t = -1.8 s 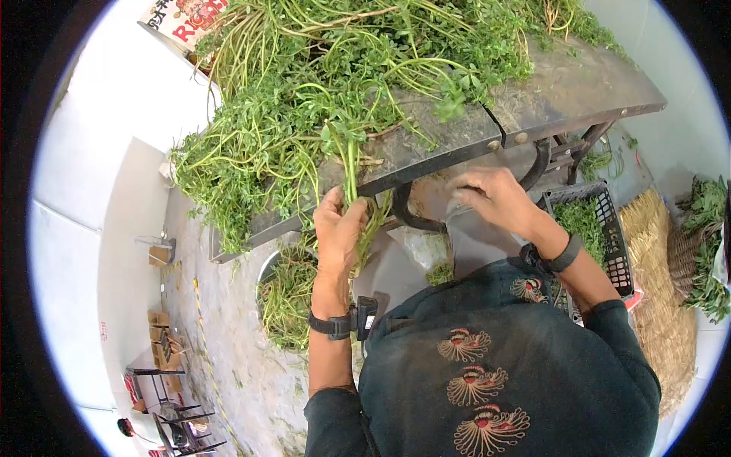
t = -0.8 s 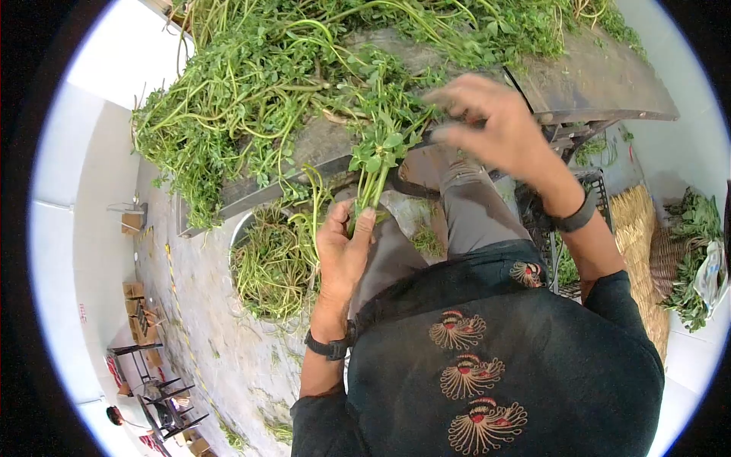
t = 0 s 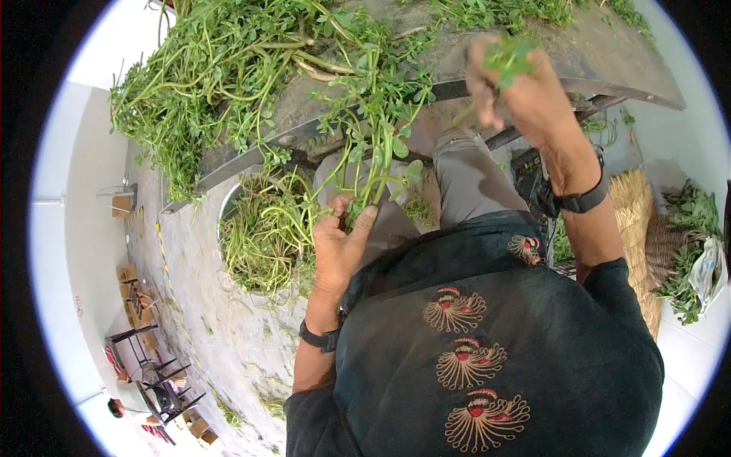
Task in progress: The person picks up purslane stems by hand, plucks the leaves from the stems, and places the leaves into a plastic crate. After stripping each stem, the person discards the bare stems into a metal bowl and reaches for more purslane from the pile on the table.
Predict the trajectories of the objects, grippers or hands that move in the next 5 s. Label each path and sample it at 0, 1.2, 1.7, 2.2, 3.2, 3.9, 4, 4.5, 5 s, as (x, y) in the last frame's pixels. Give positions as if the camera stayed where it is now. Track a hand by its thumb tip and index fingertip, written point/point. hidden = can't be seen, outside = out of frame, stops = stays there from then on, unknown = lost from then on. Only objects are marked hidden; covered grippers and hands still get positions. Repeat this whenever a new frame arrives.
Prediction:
branched purslane stem: (368, 183) (394, 175) (394, 173) (401, 183) (397, 171) (391, 148) (395, 154) (390, 156) (400, 146)
handful of purslane leaves: (508, 59) (427, 146) (441, 166) (455, 124) (422, 297) (453, 152) (444, 156) (445, 320) (478, 153)
left hand: (368, 212)/(358, 199) (381, 181)/(379, 171) (372, 166)/(377, 169) (387, 175)/(389, 163) (383, 169)/(383, 168) (385, 164)/(382, 153) (393, 170)/(386, 153) (378, 159)/(380, 151) (397, 160)/(394, 154)
right hand: (468, 62)/(457, 74) (416, 170)/(407, 154) (414, 190)/(407, 173) (436, 123)/(428, 129) (405, 272)/(381, 261) (416, 153)/(413, 148) (404, 161)/(400, 149) (428, 306)/(408, 292) (460, 137)/(460, 151)

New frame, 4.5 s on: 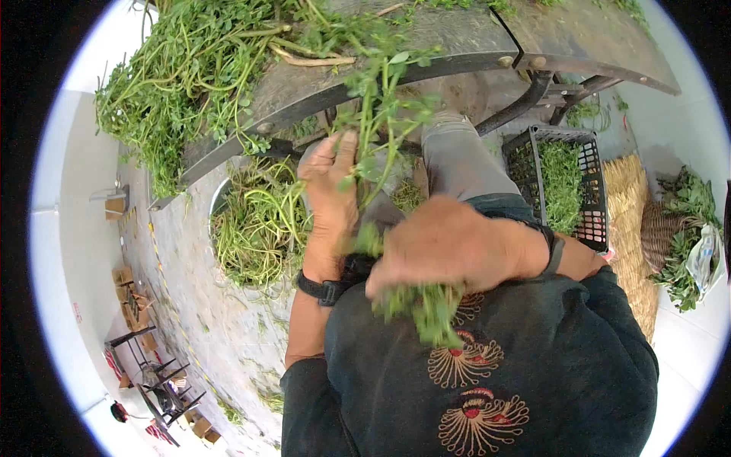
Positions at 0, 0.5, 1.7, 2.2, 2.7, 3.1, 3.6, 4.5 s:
branched purslane stem: (368, 137) (376, 127) (370, 126) (376, 122) (375, 120) (365, 123) (389, 134) (387, 108)
handful of purslane leaves: (425, 306) (460, 131) (453, 129) (425, 127) (426, 128) (452, 119) (440, 115) (570, 178)
left hand: (356, 141)/(359, 134) (375, 140)/(372, 136) (384, 142)/(382, 128) (383, 141)/(384, 131) (383, 137)/(379, 127) (379, 133)/(381, 126) (399, 144)/(400, 139) (394, 126)/(397, 116)
right hand: (407, 292)/(383, 277) (441, 115)/(442, 131) (421, 150)/(421, 133) (404, 132)/(396, 116) (403, 137)/(405, 122) (420, 146)/(419, 132) (407, 123)/(408, 124) (581, 172)/(590, 155)

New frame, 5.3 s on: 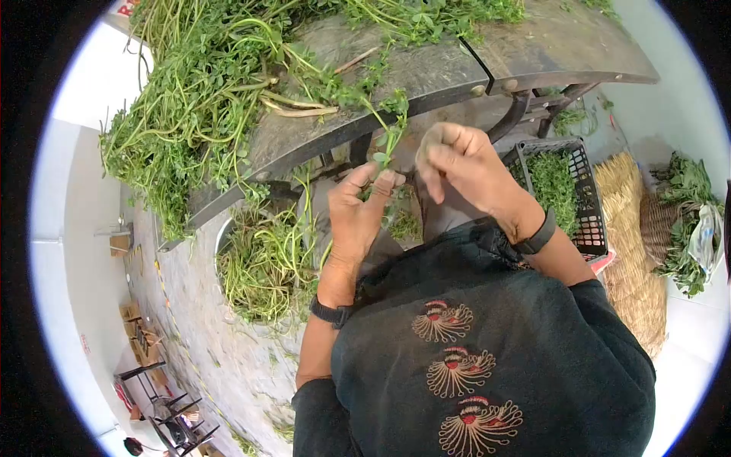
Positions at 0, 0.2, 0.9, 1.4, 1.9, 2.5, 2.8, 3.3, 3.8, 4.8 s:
branched purslane stem: (383, 160) (406, 154) (401, 161) (408, 153) (345, 241) (332, 249) (337, 251) (317, 248) (339, 244) (248, 250)
small handful of purslane leaves: hidden (426, 114) (435, 158) (450, 138) (442, 144) (514, 181) (372, 209) (414, 214) (405, 213) (406, 189)
left hand: (388, 173)/(392, 165) (406, 170)/(412, 161) (407, 173)/(403, 161) (418, 169)/(422, 176) (431, 174)/(432, 172) (443, 185)/(439, 192) (472, 224)/(467, 223) (239, 236)/(233, 224) (307, 253)/(307, 252) (254, 255)/(252, 253)
right hand: (427, 149)/(423, 159) (428, 124)/(421, 134) (418, 168)/(426, 157) (443, 137)/(430, 139) (433, 162)/(428, 150) (522, 206)/(484, 180) (366, 216)/(356, 203) (429, 210)/(400, 205) (419, 218)/(390, 209) (390, 188)/(396, 200)

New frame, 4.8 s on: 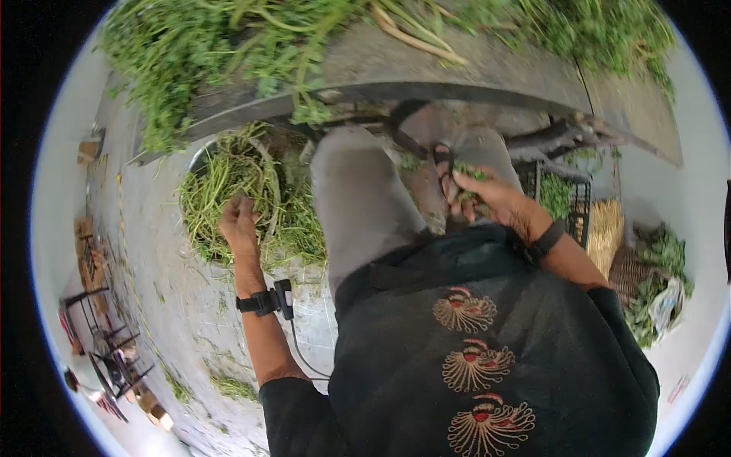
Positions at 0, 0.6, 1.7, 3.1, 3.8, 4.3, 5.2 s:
small handful of purslane leaves: (471, 177) (539, 185) (533, 181) (533, 176) stops
tangled clump of purslane: hidden (152, 4) (133, 24) hidden outside hidden outside
left hand: (246, 196)/(243, 192) (292, 153)/(298, 147) (144, 48)/(151, 40) unknown
right hand: (456, 171)/(452, 184) (533, 172)/(521, 177) (522, 169)/(514, 181) (521, 169)/(509, 174) (518, 165)/(512, 176) (514, 168)/(508, 177) (517, 169)/(505, 171)

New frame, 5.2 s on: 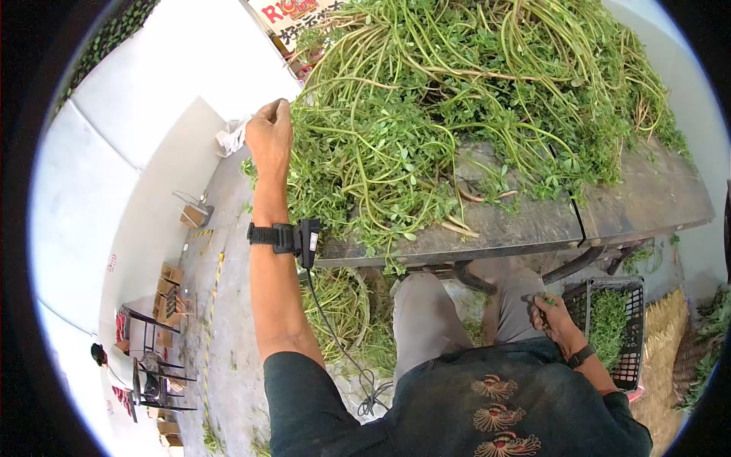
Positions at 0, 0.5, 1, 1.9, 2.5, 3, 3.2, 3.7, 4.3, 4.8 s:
small handful of purslane leaves: (548, 300) (552, 300) (555, 299) (530, 286) (511, 278) (477, 299) (494, 296) (514, 293) (515, 286) (470, 338)
long forked purslane stem: hidden hidden (405, 80) (346, 203) (421, 240) (435, 239) (429, 252) (424, 267) (417, 276) (408, 274)
left hand: (285, 101)/(280, 102) (344, 56)/(350, 68) outside (346, 231)/(354, 218) (462, 306)/(462, 294) (460, 299)/(454, 282) (457, 304)/(461, 275) (471, 304)/(473, 298) (455, 306)/(460, 303) (464, 313)/(460, 293)
right hand: (537, 296)/(530, 300) (541, 296)/(536, 302) (544, 295)/(541, 303) (509, 281)/(507, 292) (484, 270)/(472, 272) (466, 297)/(459, 283) (468, 303)/(466, 290) (493, 293)/(489, 299) (493, 277)/(487, 297) (464, 338)/(451, 306)

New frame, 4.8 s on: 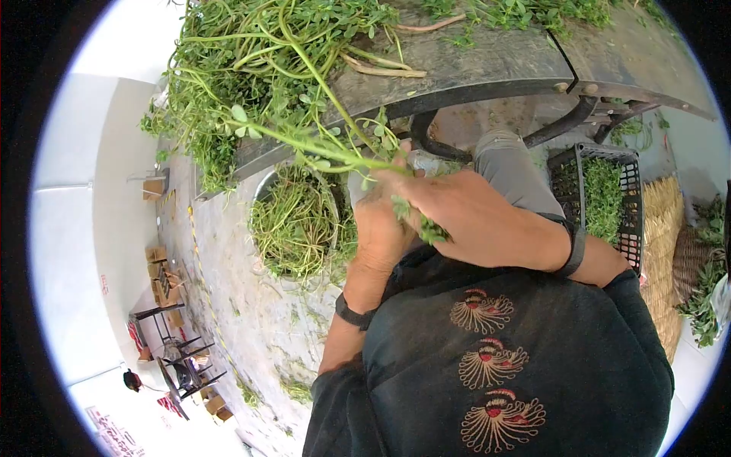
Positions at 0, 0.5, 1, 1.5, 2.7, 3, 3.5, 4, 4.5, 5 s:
small handful of purslane leaves: (429, 228) (460, 180) (504, 179) (509, 151) (634, 150) hidden hidden hidden hidden hidden
long forked purslane stem: (331, 152) (358, 115) (379, 115) (371, 130) (368, 119) (380, 128) (403, 98) (389, 117) (379, 102) (378, 115)
left hand: (422, 189)/(411, 162) (417, 194)/(418, 180) (434, 213)/(440, 187) (441, 187)/(441, 165) (421, 174)/(422, 164) (441, 184)/(441, 177) (436, 195)/(439, 168) (465, 224)/(476, 206) (458, 220)/(460, 209) (419, 183)/(411, 169)
right hand: (422, 229)/(390, 184) (431, 183)/(421, 158) (463, 201)/(449, 179) (474, 149)/(458, 165) (623, 144)/(630, 141) (601, 175)/(606, 139) (516, 171)/(520, 190) (498, 246)/(509, 244) (395, 185)/(403, 164) (427, 195)/(424, 184)

